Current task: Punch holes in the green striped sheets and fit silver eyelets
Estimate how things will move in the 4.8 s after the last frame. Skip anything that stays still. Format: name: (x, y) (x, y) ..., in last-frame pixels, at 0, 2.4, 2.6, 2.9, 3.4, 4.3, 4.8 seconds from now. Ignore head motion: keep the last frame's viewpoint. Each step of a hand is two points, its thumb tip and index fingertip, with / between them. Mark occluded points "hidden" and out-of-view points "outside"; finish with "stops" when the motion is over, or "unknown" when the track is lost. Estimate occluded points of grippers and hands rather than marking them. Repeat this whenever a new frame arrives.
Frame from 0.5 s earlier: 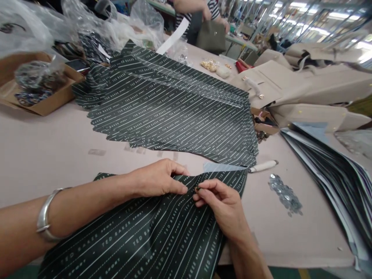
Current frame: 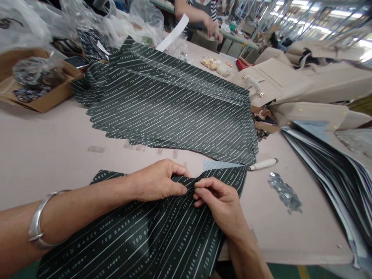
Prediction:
green striped sheet with white backing strip: (154, 229) hidden (182, 211) (163, 212) (167, 213) (156, 211) (159, 213)
small silver washer: hidden hidden hidden hidden (295, 205) (185, 197) (190, 195)
right hand: (197, 187)/(195, 188) (294, 214)/(285, 206) (294, 214)/(285, 207) (292, 212)/(285, 203) (301, 213)/(294, 206) (191, 211)/(186, 205) (207, 196)/(196, 189)

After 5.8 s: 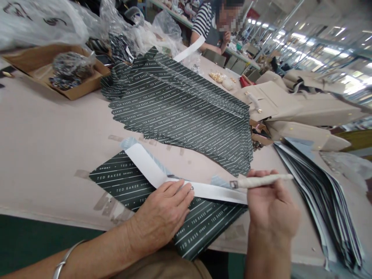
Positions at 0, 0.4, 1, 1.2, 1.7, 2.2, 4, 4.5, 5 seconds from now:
green striped sheet with white backing strip: (169, 200) (163, 197) (163, 197) (163, 197) (160, 202) (164, 199) outside outside outside
white-wrapped hand tool: (260, 181) (224, 188) (222, 187) (220, 193) (196, 178) (202, 183) (248, 181) stops
left hand: (189, 207)/(195, 194) (190, 208)/(195, 193) (188, 207)/(193, 194) (187, 207)/(193, 196) (187, 208)/(191, 201) (186, 209)/(192, 201) unknown
right hand: (280, 178)/(275, 176) (243, 169)/(239, 189) (231, 167)/(228, 189) (208, 183)/(213, 203) (173, 163)/(191, 183) (179, 170)/(196, 188) outside (340, 170)/(342, 169) (256, 151)/(255, 153)

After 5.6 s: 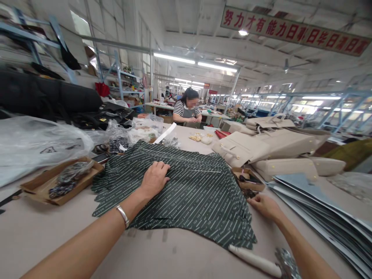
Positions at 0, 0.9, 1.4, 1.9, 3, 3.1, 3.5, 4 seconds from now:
green striped sheet with white backing strip: (174, 198) (154, 233) (132, 271) outside outside outside outside outside
right hand: (248, 199)/(254, 208) (284, 230)/(279, 236) (221, 277)/outside (259, 270)/(251, 259) outside outside outside outside

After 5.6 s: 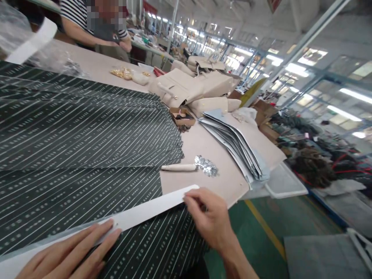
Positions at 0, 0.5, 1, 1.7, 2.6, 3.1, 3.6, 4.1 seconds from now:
green striped sheet with white backing strip: (110, 248) hidden hidden outside outside outside outside outside
white-wrapped hand tool: (179, 167) (179, 167) (179, 167) (179, 167) (179, 167) (177, 170) (164, 190) (152, 202)
small silver washer: hidden (211, 174) (199, 176) (113, 225) (111, 223) (108, 230) stops
right hand: (186, 199)/(182, 200) (214, 178)/(211, 178) (203, 175)/(202, 184) (127, 214)/(124, 225) (116, 216)/(117, 220) (172, 172)/(172, 170) (175, 168)/(175, 173) (151, 171)/(162, 192)

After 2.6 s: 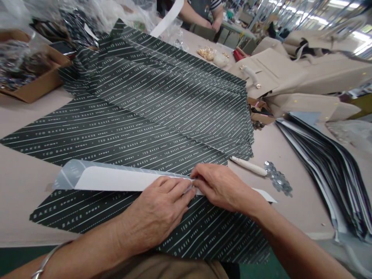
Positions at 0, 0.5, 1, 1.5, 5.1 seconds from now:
green striped sheet with white backing strip: (157, 213) (164, 217) (155, 216) (153, 212) outside
white-wrapped hand tool: (249, 166) (247, 166) (250, 182) (225, 184) (262, 158)
right hand: (198, 180)/(197, 183) (243, 166)/(238, 164) (293, 169)/(281, 173) (249, 158)/(246, 183) outside

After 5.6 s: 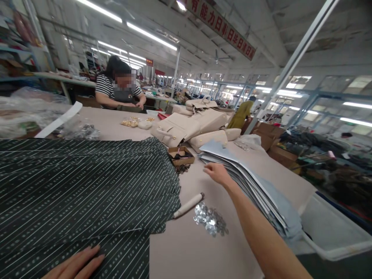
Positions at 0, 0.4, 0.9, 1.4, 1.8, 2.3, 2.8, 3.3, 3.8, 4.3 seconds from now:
right hand: (204, 169)/(205, 167) (180, 190)/(180, 188) (184, 190)/(187, 190) (183, 192)/(187, 191) outside outside outside outside outside outside

